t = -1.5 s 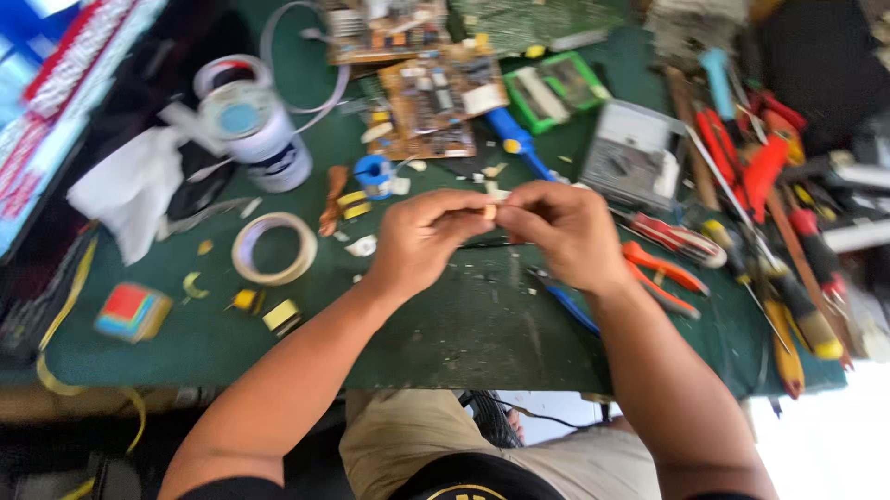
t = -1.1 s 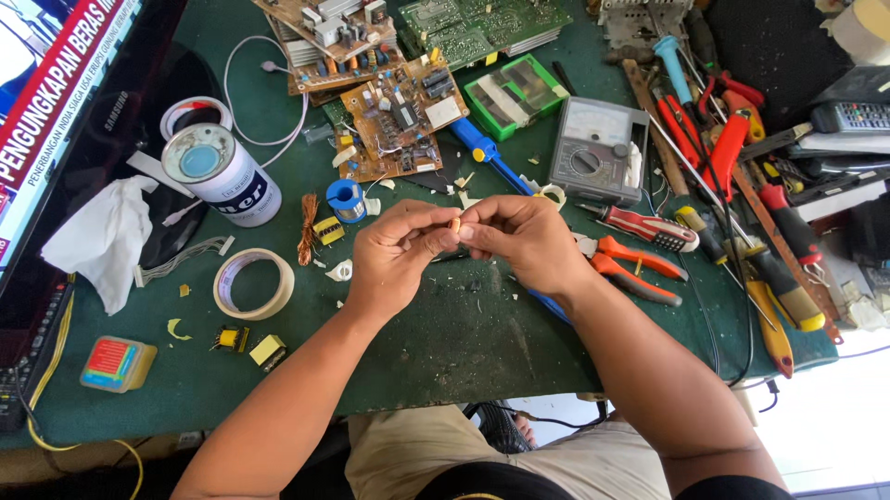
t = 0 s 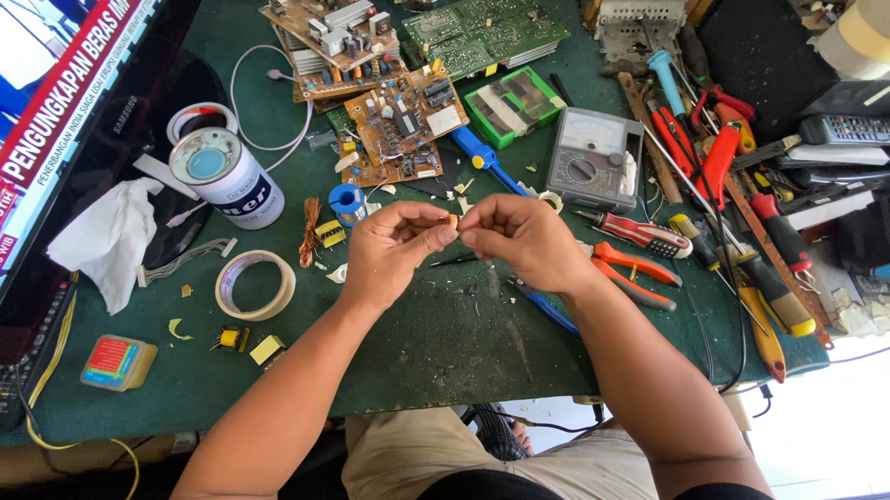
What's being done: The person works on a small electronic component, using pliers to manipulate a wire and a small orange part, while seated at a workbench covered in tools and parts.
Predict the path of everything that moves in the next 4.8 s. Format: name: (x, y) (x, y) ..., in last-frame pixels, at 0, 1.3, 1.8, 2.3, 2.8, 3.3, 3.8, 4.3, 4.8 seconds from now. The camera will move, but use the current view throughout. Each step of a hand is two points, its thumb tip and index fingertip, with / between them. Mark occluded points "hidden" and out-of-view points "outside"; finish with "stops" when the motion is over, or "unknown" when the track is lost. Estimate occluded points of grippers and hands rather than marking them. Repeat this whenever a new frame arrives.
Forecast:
right hand: (465, 241)/(461, 228) (459, 253)/(474, 247) (466, 236)/(479, 201) (469, 234)/(468, 223) (468, 231)/(463, 227) (471, 231)/(470, 223) (469, 240)/(468, 229) (472, 235)/(470, 227) (480, 230)/(479, 223)

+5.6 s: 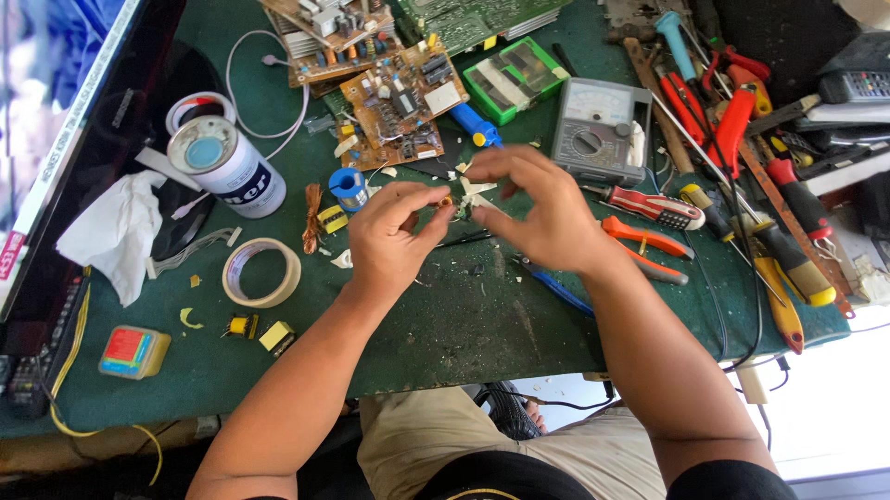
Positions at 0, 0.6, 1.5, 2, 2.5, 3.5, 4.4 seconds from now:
small orange toroid ring: (446, 201) (430, 180) (437, 185) (449, 189) (454, 195) (430, 176) (446, 193)
thin copper wire: (420, 283) (467, 168) (447, 178) (430, 312) (443, 318) (427, 301) (430, 285)
left hand: (449, 205)/(446, 190) (430, 192)/(434, 170) (423, 191)/(438, 174) (444, 200)/(448, 185) (453, 206)/(458, 191) (427, 188)/(433, 170) (456, 203)/(448, 183)
right hand: (471, 213)/(469, 177) (521, 165)/(512, 165) (457, 210)/(464, 186) (465, 204)/(458, 196) (466, 201)/(465, 198) (478, 193)/(483, 181) (483, 202)/(480, 196)

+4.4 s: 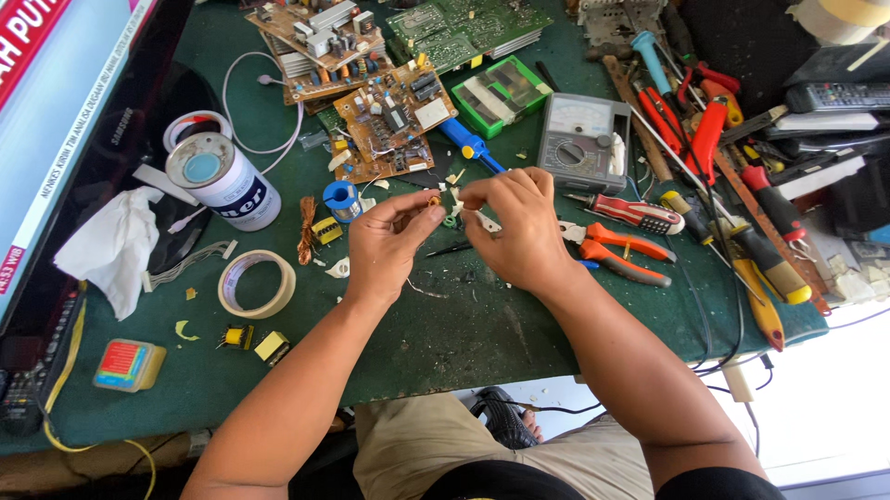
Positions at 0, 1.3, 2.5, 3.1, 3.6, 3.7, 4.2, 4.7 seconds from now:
thin copper wire: (421, 290) (456, 214) (433, 305) (432, 301) (426, 298) stops
left hand: (444, 211)/(436, 192) (429, 204)/(427, 193) (425, 205)/(439, 194) (434, 217)/(441, 204) (421, 202)/(418, 188) (438, 210)/(432, 196) (440, 215)/(451, 195) (447, 219)/(452, 199)
right hand: (470, 209)/(466, 203) (484, 217)/(478, 213) (455, 207)/(451, 205) (451, 208)/(450, 205) (447, 211)/(450, 197) (457, 215)/(459, 206) (464, 204)/(477, 198) (462, 212)/(466, 181)

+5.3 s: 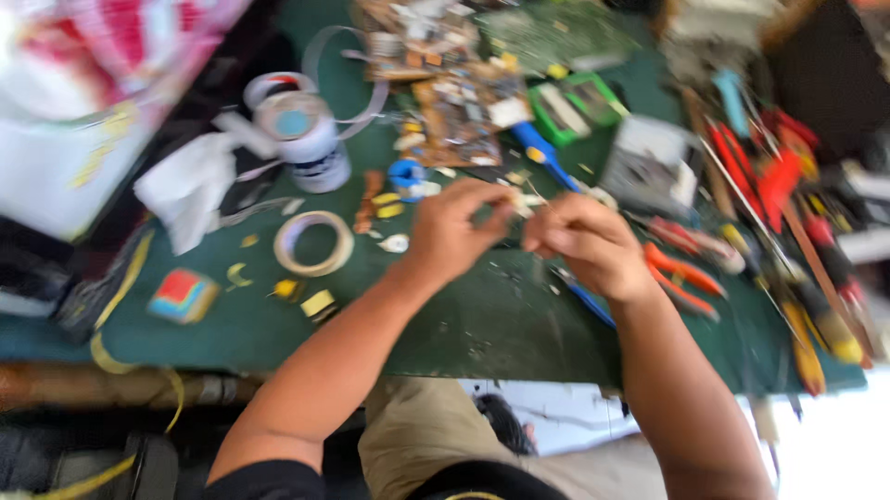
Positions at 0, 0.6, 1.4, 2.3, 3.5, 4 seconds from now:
small orange toroid ring: (512, 203) (482, 168) (488, 180) (509, 205) (516, 203) (521, 204)
thin copper wire: (498, 232) (530, 175) (485, 284) (487, 276) (490, 269) (520, 182)
left hand: (512, 206)/(516, 193) (478, 178)/(487, 163) (479, 184)/(496, 176) (508, 213)/(510, 199) (517, 214)/(510, 197) (515, 209)/(520, 197)
right hand: (552, 239)/(537, 237) (621, 160)/(611, 162) (530, 202)/(528, 196) (532, 203)/(528, 202) (524, 215)/(530, 190) (545, 218)/(542, 223)

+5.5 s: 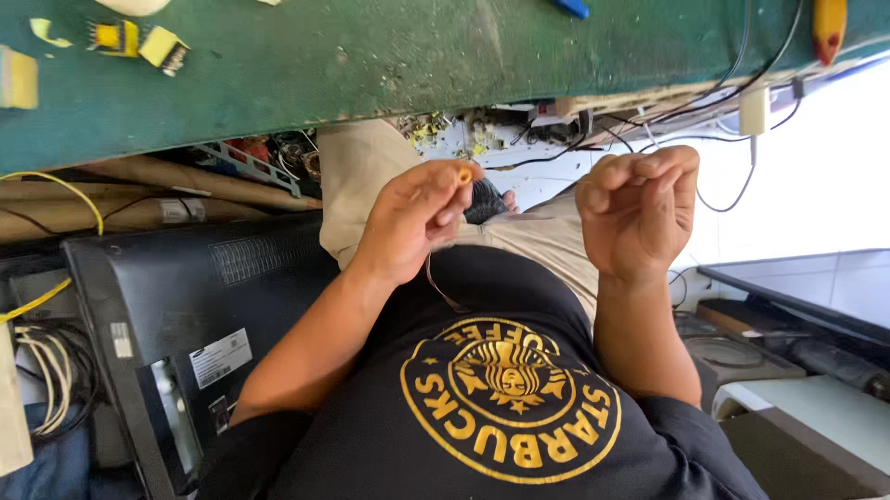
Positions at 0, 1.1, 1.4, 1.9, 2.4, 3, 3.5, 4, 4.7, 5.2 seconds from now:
small orange toroid ring: (463, 175) (463, 208) (476, 212) (476, 211) (476, 199) (478, 196) (471, 198) (474, 201) (437, 173) (440, 187)
thin copper wire: (435, 285) (474, 207) (477, 207) (482, 208) (482, 212) (481, 200) (474, 206) (479, 215) (477, 194) (480, 192)
left hand: (451, 179)/(472, 172) (468, 215)/(464, 191) (480, 217)/(479, 194) (475, 215)/(478, 197) (479, 210)/(479, 190) (472, 193)/(479, 183) (466, 194)/(469, 186) (473, 205)/(478, 187) (437, 175)/(447, 165) (433, 191)/(450, 179)
right hand: (674, 175)/(653, 173) (479, 207)/(481, 196) (478, 209)/(477, 204) (485, 203)/(486, 203) (491, 200)/(490, 194) (483, 204)/(486, 194) (478, 207)/(483, 187) (492, 228)/(495, 232) (552, 236)/(531, 233) (634, 201)/(620, 189)

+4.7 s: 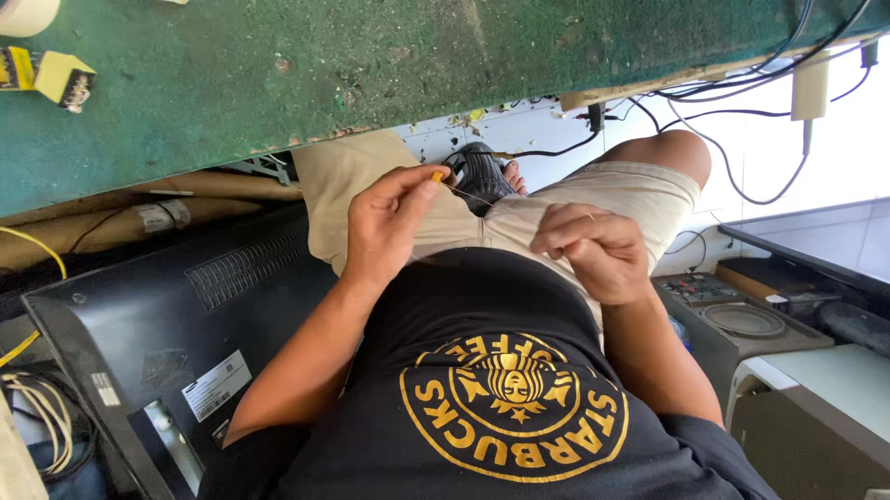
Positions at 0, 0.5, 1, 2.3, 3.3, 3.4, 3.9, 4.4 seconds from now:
small orange toroid ring: (437, 178) (443, 189) (469, 201) (467, 224) (464, 224) (468, 226) (471, 232) (475, 233)
thin copper wire: (483, 201) (488, 193) (508, 227) (481, 225) (473, 227) (476, 227) (478, 220) (334, 179)
left hand: (437, 181)/(448, 168) (435, 195)/(454, 178) (473, 216)/(470, 191) (458, 228)/(466, 204) (472, 237)/(448, 181) (475, 240)/(448, 182) stops
right hand: (568, 250)/(544, 245) (667, 198)/(651, 185) (559, 274)/(567, 264) (488, 224)/(491, 218) (488, 225)/(481, 224) (482, 220)/(479, 232) (492, 226)/(489, 232) (489, 229)/(497, 232)

